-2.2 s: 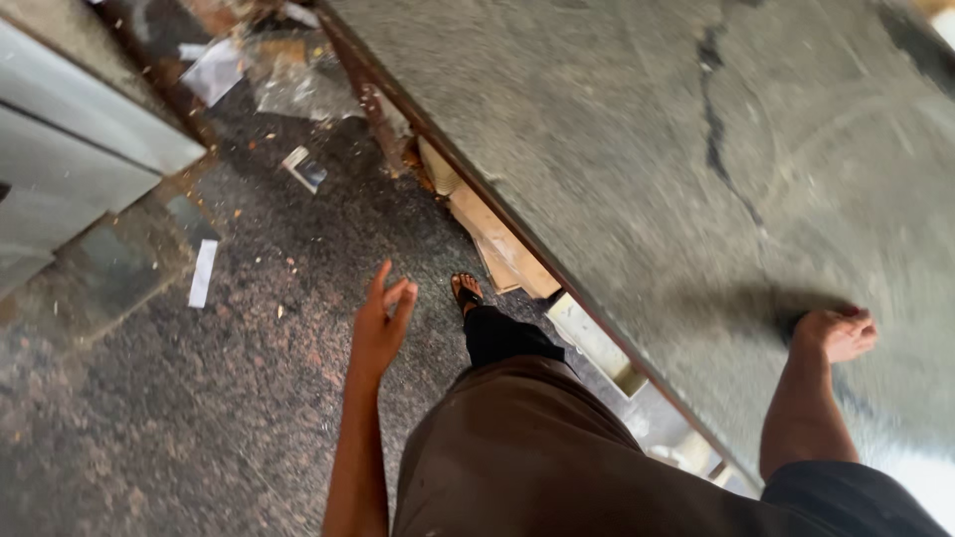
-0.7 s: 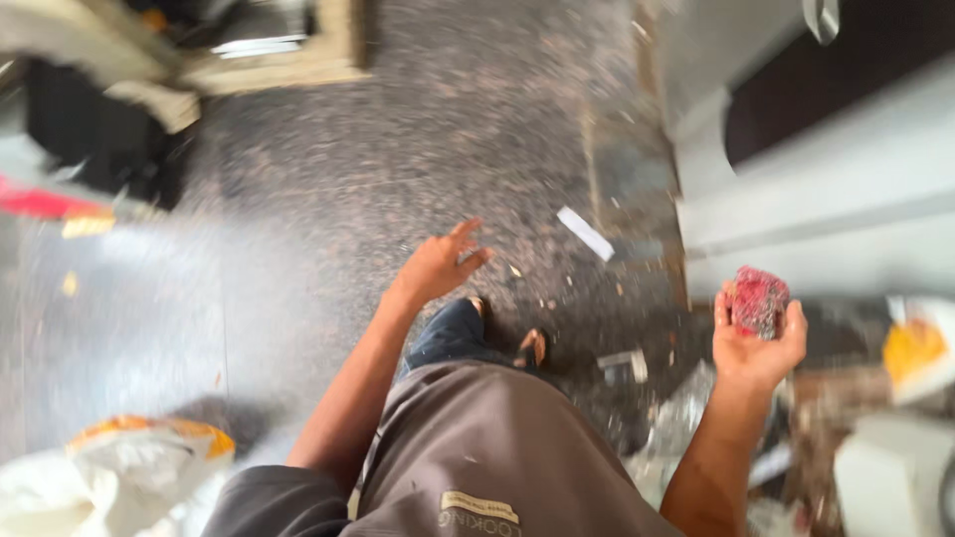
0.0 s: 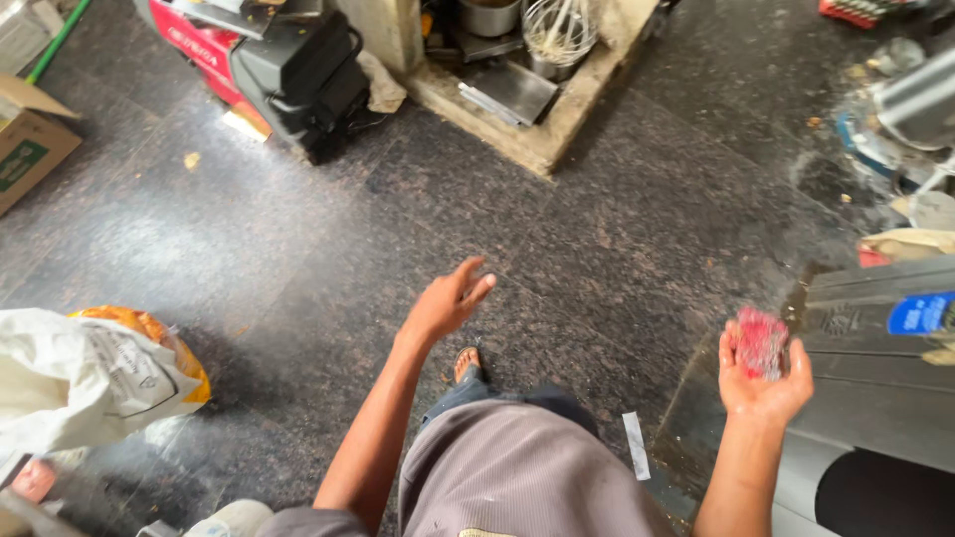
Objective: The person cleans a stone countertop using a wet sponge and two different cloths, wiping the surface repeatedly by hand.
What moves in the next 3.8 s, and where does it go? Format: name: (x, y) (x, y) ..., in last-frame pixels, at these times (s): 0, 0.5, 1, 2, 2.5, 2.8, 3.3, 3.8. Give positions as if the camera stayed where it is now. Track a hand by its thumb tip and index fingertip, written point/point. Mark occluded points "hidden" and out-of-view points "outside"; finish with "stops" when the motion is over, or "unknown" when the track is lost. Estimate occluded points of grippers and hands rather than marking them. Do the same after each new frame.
red scrub sponge: (760, 342) (635, 89) outside outside outside outside outside outside
left hand: (490, 282)/(480, 260) (391, 143)/(375, 137) outside outside outside outside outside outside
right hand: (801, 346)/(767, 322) (664, 66)/(641, 66) outside outside outside outside outside outside

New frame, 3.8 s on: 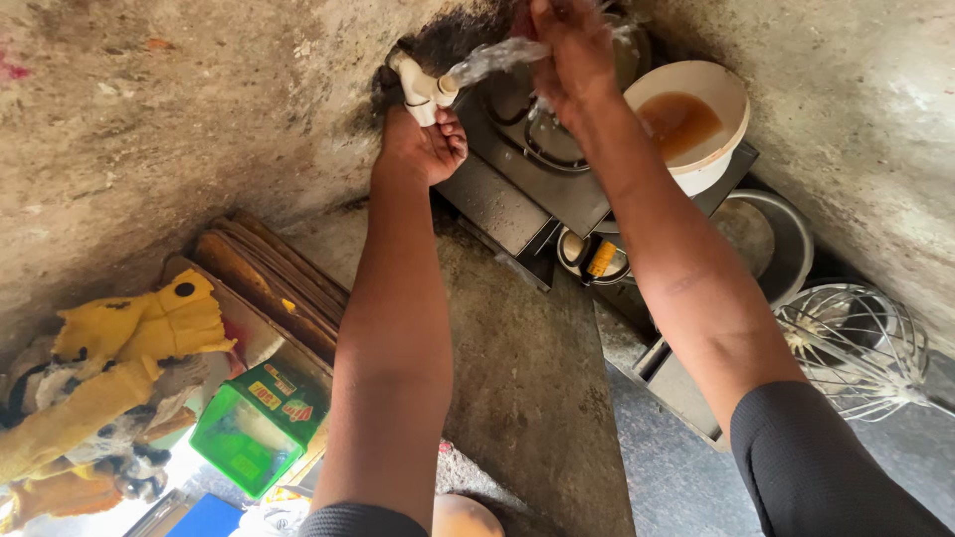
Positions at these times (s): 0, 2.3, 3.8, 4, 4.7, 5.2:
red scrub sponge: (530, 33) (745, 441) outside hidden hidden hidden
white plastic tap: (422, 92) (390, 188) (390, 188) hidden hidden hidden
left hand: (423, 102)/(435, 112) outside outside outside outside outside
right hand: (536, 10)/(538, 7) (773, 383)/(755, 374) unknown

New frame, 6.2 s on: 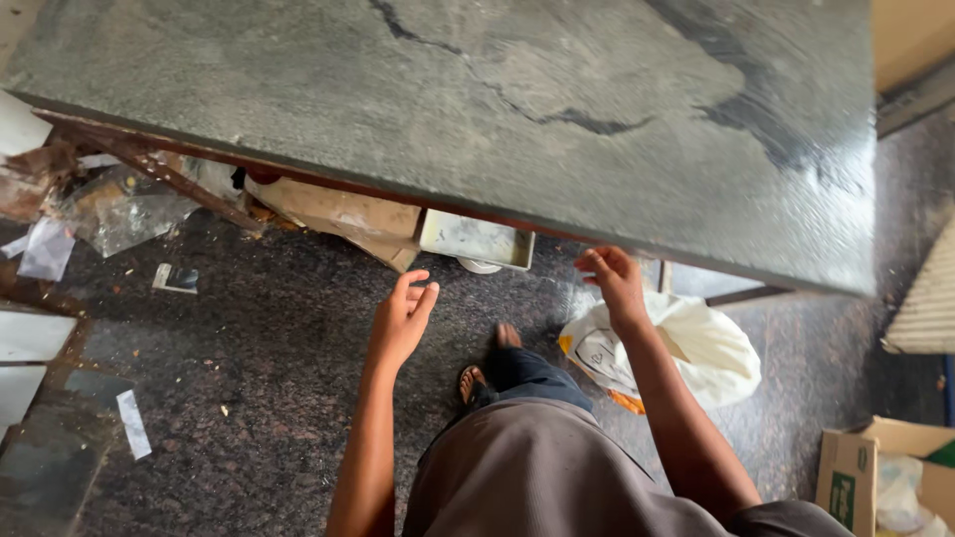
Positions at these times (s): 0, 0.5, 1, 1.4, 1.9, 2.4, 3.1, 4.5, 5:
left hand: (434, 289)/(425, 278) (367, 157)/(359, 158) (317, 84)/(304, 69) (314, 85)/(299, 64) (316, 84)/(302, 64) (316, 88)/(302, 68) (317, 81)/(301, 67) (191, 178)/(186, 180) (82, 236)/(85, 237)
right hand: (592, 253)/(585, 256) (505, 158)/(517, 130) (456, 150)/(480, 107) (441, 133)/(482, 95) (437, 130)/(477, 93) (439, 130)/(475, 95) (447, 136)/(477, 105) (421, 151)/(430, 117) (251, 168)/(255, 139)

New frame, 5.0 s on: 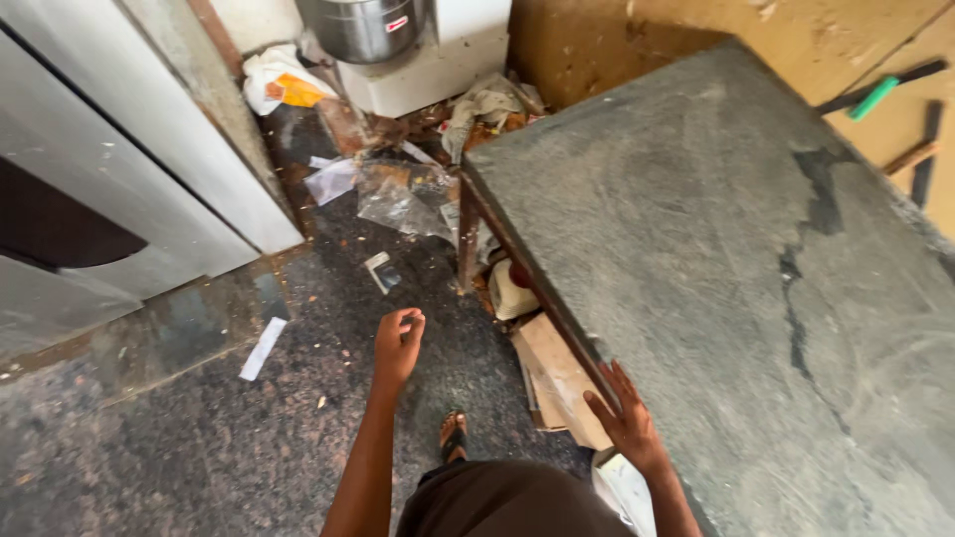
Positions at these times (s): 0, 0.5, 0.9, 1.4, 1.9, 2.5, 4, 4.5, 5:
white cloth with black lettering: (480, 110) (480, 110) (480, 110) (480, 110) (480, 110) (480, 110) (480, 110) (461, 124) outside
left hand: (418, 321)/(413, 313) (374, 256)/(370, 256) (433, 164)/(433, 165) (483, 118)/(489, 127) (472, 114)/(477, 121) (415, 104)/(417, 106) (443, 105)/(441, 112) (474, 123)/(462, 127) outside
right hand: (588, 397)/(605, 366) (554, 290)/(572, 262) (535, 220)/(550, 203) (510, 198)/(538, 191) (497, 192)/(538, 180) (494, 195)/(537, 181) (490, 157)/(547, 130) unknown

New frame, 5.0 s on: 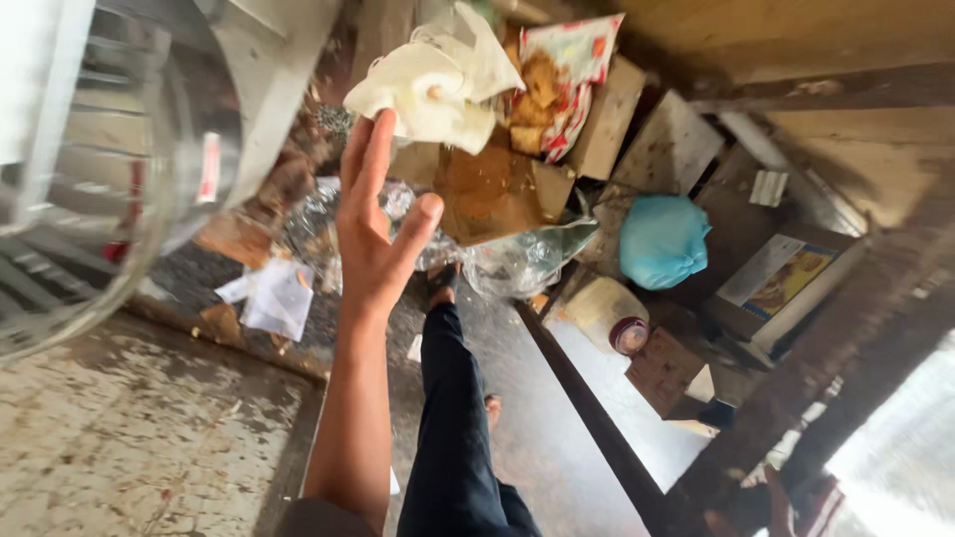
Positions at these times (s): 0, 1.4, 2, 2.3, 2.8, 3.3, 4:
white cloth with black lettering: (433, 85) hidden outside outside outside outside outside
right hand: (712, 517)/(784, 473) outside outside/(686, 517) outside outside outside outside

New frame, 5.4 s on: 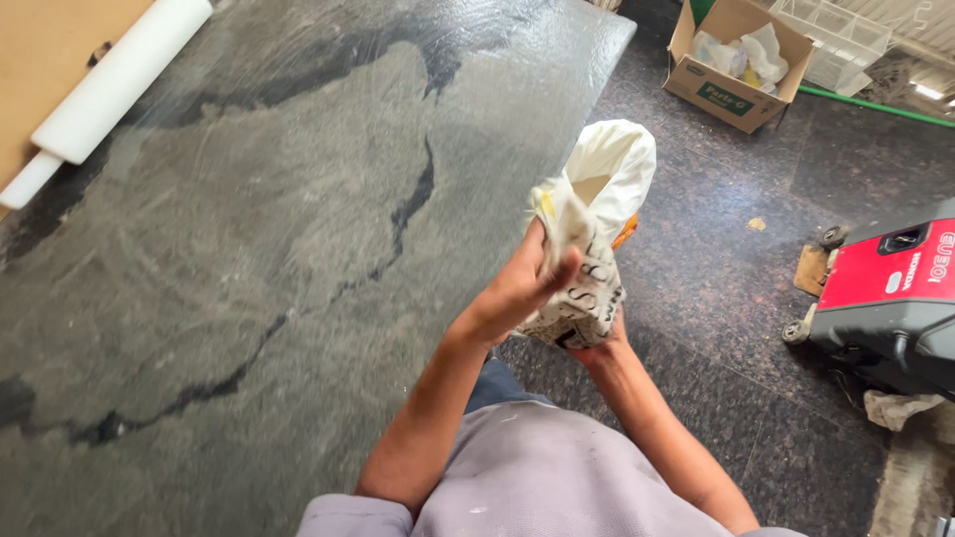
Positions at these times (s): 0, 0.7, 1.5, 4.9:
white cloth with black lettering: (575, 268) outside outside outside
left hand: (562, 259)/(563, 208) (409, 176)/(388, 179) (464, 135)/(427, 147) (420, 120)/(388, 120)
right hand: (593, 253)/(564, 237) outside outside outside

